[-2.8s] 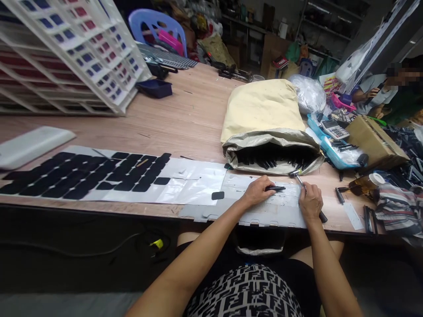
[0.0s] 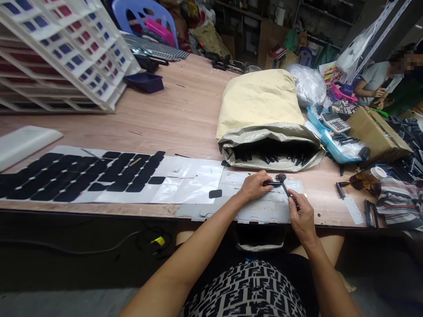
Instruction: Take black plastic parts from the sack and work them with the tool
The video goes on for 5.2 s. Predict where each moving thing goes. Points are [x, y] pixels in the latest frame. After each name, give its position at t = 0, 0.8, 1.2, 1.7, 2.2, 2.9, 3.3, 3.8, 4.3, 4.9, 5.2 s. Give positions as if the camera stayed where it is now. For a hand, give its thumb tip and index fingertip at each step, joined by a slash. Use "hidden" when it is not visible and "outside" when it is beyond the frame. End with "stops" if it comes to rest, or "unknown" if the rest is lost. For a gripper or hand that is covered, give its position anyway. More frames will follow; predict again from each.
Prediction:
small metal hammer: [290, 196] [307, 191] [306, 190] [306, 190] [306, 190] [301, 193] [292, 199] [298, 191] [307, 191] stops
black plastic part: [272, 183] [275, 197] hidden hidden hidden hidden hidden hidden hidden hidden hidden
black plastic part: hidden hidden hidden hidden hidden [271, 185] [271, 185] [271, 184] [275, 196] hidden hidden
left hand: [272, 186]/[273, 183] [276, 202]/[276, 198] [261, 243]/[263, 239] [269, 160]/[267, 168] [265, 157]/[263, 158] [271, 187]/[271, 183] [271, 187]/[272, 184] [271, 187]/[272, 184] [276, 202]/[276, 197] [276, 240]/[280, 236] [269, 162]/[274, 159]
right hand: [291, 199]/[286, 191] [302, 184]/[301, 178] [302, 185]/[301, 178] [302, 185]/[301, 179] [302, 186]/[301, 179] [301, 192]/[298, 184] [294, 201]/[289, 193] [298, 190]/[295, 182] [303, 185]/[302, 178] stops

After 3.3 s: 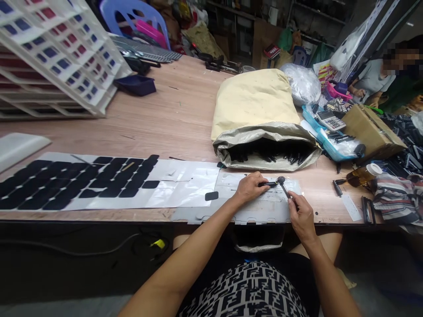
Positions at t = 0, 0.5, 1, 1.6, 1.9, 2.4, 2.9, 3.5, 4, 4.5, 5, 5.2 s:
small metal hammer: [290, 197] [295, 189] [305, 189] [304, 189] [304, 190] [304, 189] [302, 186] [286, 196] [303, 183] [305, 186] stops
black plastic part: [268, 184] [268, 183] [272, 195] hidden hidden hidden hidden hidden hidden hidden hidden hidden
black plastic part: hidden hidden hidden hidden [269, 159] [270, 179] [267, 184] [267, 182] [266, 183] [280, 240] hidden hidden
left hand: [268, 186]/[270, 183] [268, 186]/[270, 183] [273, 200]/[273, 196] [274, 239]/[279, 235] [266, 160]/[271, 157] [270, 181]/[270, 179] [266, 186]/[268, 182] [267, 185]/[270, 183] [267, 186]/[269, 183] [278, 241]/[282, 239] [278, 246]/[281, 242] [274, 158]/[271, 163]
right hand: [292, 199]/[287, 191] [296, 188]/[292, 180] [301, 183]/[299, 176] [300, 183]/[299, 177] [300, 183]/[299, 177] [300, 184]/[299, 177] [301, 186]/[299, 178] [286, 198]/[282, 190] [301, 181]/[298, 174] stops

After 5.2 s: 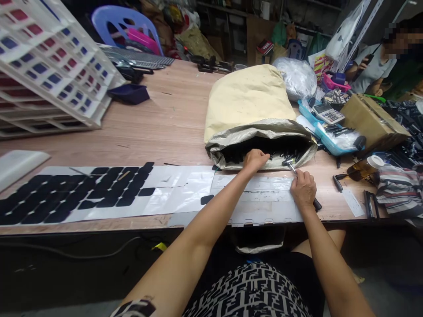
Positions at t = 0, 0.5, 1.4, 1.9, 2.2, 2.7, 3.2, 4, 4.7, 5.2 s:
small metal hammer: [303, 184] [302, 185] [290, 193] [279, 196] [299, 181] [300, 184] [300, 185] [299, 185] [285, 195] [292, 183]
black plastic part: hidden hidden [267, 182] [264, 182] [266, 182] [275, 246] hidden hidden hidden hidden
right hand: [297, 178]/[297, 171] [297, 178]/[297, 171] [290, 195]/[286, 185] [282, 196]/[277, 187] [296, 178]/[294, 169] [295, 178]/[294, 170] [295, 179]/[294, 170] [296, 178]/[293, 171] [286, 197]/[281, 189] [291, 184]/[287, 176]

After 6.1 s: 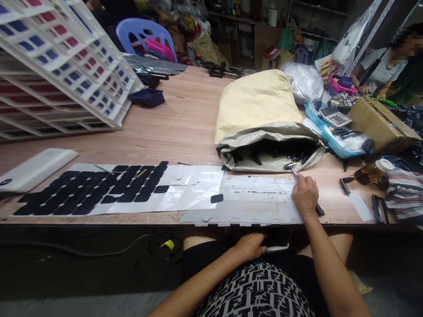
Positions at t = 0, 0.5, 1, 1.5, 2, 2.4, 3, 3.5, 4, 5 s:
small metal hammer: [305, 188] [304, 188] [305, 188] [293, 196] [285, 198] [308, 189] [307, 191] [306, 191] [307, 190] [282, 198]
left hand: [269, 249]/[271, 240] [263, 154]/[254, 157] [272, 188]/[272, 184] [273, 187]/[273, 184] [272, 187]/[272, 185] [273, 186]/[272, 183] [268, 250]/[270, 242] [259, 153]/[255, 156] [270, 180]/[269, 177] [273, 188]/[271, 167]
right hand: [299, 182]/[299, 175] [299, 183]/[298, 175] [300, 182]/[298, 174] [294, 198]/[290, 190] [287, 197]/[282, 190] [303, 181]/[301, 175] [301, 183]/[301, 176] [301, 184]/[300, 176] [302, 183]/[300, 175] [285, 198]/[280, 189]

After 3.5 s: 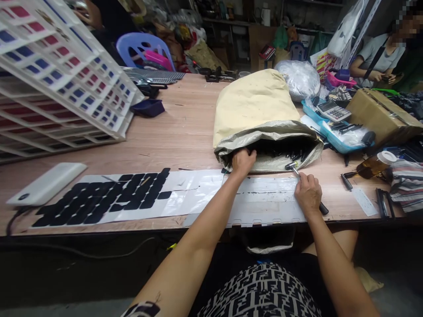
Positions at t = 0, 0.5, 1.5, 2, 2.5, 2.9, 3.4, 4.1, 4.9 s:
small metal hammer: [307, 188] [308, 188] [281, 197] [307, 186] [307, 187] [306, 187] [307, 187] [292, 195] [303, 182]
black plastic part: hidden hidden hidden hidden hidden hidden [268, 176] [273, 182] [273, 183]
left hand: [258, 154]/[254, 157] [269, 179]/[269, 177] [273, 187]/[270, 167] [274, 187]/[274, 184] [272, 246]/[277, 243] [248, 156]/[245, 156] [267, 178]/[267, 172] [271, 185]/[274, 181] [272, 186]/[273, 182]
right hand: [302, 182]/[300, 174] [303, 181]/[301, 173] [285, 197]/[279, 188] [303, 179]/[300, 171] [302, 180]/[300, 172] [301, 181]/[300, 172] [301, 182]/[300, 173] [293, 197]/[288, 188] [302, 180]/[298, 173]

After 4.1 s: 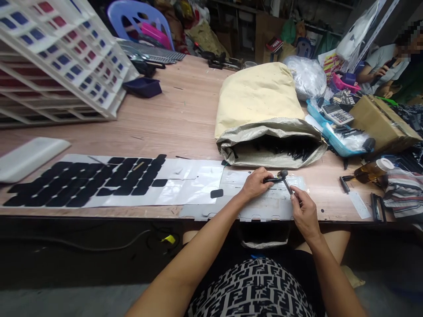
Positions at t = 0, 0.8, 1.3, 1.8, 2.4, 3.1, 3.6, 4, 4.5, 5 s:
small metal hammer: [292, 194] [303, 182] [305, 186] [305, 186] [305, 187] [304, 184] [291, 194] [293, 184] [304, 186] [305, 187]
black plastic part: [273, 180] [273, 180] [285, 233] hidden hidden hidden hidden hidden hidden hidden
black plastic part: hidden hidden hidden hidden hidden [271, 180] [271, 179] [273, 179] [279, 200] hidden
left hand: [271, 183]/[274, 179] [272, 183]/[273, 179] [280, 235]/[283, 232] [267, 257]/[268, 252] [237, 154]/[235, 154] [271, 182]/[271, 179] [272, 181]/[273, 177] [273, 182]/[273, 177] [275, 204]/[279, 202] [263, 246]/[268, 233]
right hand: [294, 196]/[289, 187] [302, 180]/[299, 172] [301, 179]/[299, 172] [300, 180]/[299, 172] [300, 181]/[299, 172] [302, 182]/[300, 174] [292, 194]/[288, 186] [293, 184]/[291, 177] [300, 177]/[299, 170] [300, 178]/[299, 171]

